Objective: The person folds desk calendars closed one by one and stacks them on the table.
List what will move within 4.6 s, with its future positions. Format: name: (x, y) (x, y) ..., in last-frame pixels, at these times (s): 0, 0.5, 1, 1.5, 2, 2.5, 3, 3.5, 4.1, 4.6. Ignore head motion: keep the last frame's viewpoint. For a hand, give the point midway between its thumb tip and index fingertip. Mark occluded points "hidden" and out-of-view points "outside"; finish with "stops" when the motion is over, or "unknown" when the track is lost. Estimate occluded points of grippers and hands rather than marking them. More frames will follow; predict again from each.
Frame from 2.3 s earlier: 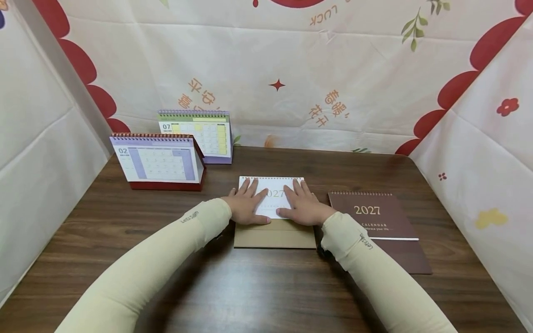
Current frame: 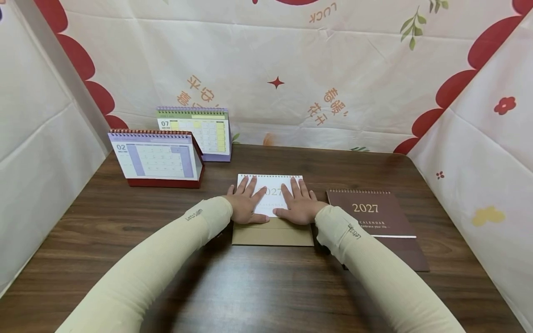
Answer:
white 2027 desk calendar with tan base: (272, 208) (272, 208) (271, 208) (271, 204) (275, 198) (281, 196) (311, 198) (354, 203) (370, 212) (370, 214)
left hand: (276, 202) (269, 193) (247, 198) (249, 196) (248, 189) (253, 184) (282, 184) (330, 195) (359, 217) (361, 224)
right hand: (286, 196) (295, 188) (311, 201) (315, 196) (314, 184) (320, 182) (349, 184) (391, 190) unknown

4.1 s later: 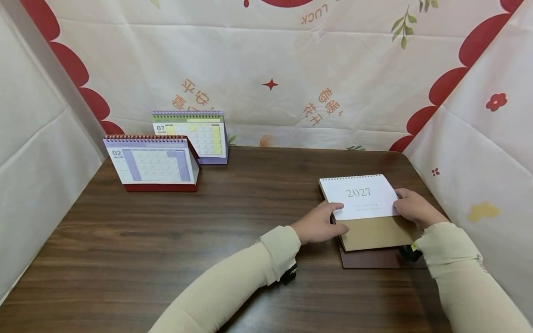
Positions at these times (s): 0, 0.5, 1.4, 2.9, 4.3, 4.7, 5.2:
left hand: (355, 216) (357, 222) (355, 227) (194, 182) (178, 181) (121, 159) (114, 147)

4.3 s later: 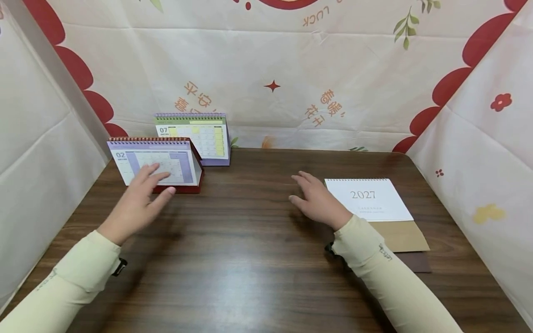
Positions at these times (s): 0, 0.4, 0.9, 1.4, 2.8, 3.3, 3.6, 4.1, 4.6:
left hand: (181, 182) (124, 161) (117, 149) (129, 144) (141, 148) (150, 147) stops
right hand: (299, 186) (262, 185) (241, 173) (213, 166) (197, 187) (193, 192) (193, 195) stops

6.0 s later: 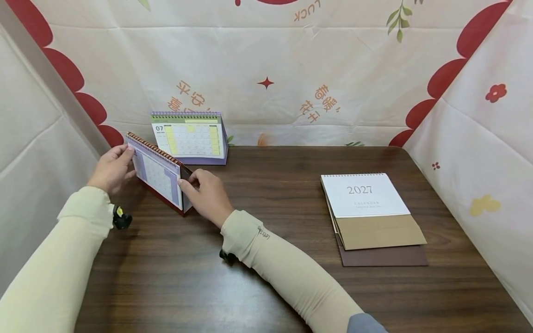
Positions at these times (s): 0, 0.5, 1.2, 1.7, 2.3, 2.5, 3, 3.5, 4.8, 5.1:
right hand: (193, 183) (193, 181) (190, 186) (189, 180) (175, 170) (170, 169) (167, 167) (173, 173) (169, 161) (170, 161)

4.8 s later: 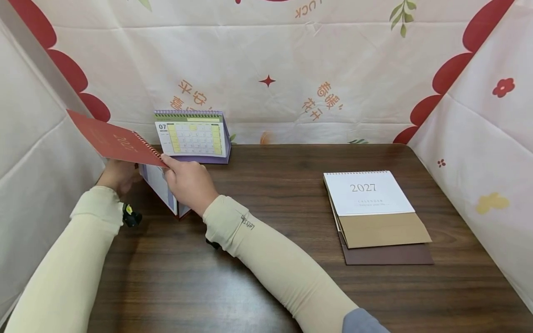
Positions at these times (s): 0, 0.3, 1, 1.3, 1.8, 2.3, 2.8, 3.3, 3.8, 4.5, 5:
right hand: (171, 160) (172, 160) (173, 161) (173, 160) (174, 161) (172, 162) (176, 163) (172, 168) (179, 171) (190, 185) (187, 196)

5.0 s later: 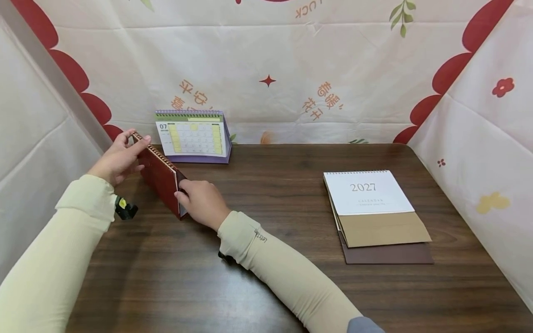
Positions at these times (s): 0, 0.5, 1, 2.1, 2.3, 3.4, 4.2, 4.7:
red 2027 desk calendar with purple pages: (162, 176) (158, 168) (190, 152) (273, 157) (275, 157) (267, 161) (279, 155) (272, 153)
left hand: (151, 132) (133, 136) (153, 134) (235, 147) (237, 148) (233, 152) (249, 161) (243, 159)
right hand: (188, 195) (201, 183) (245, 157) (324, 150) (325, 150) (315, 156) (336, 147) (312, 157)

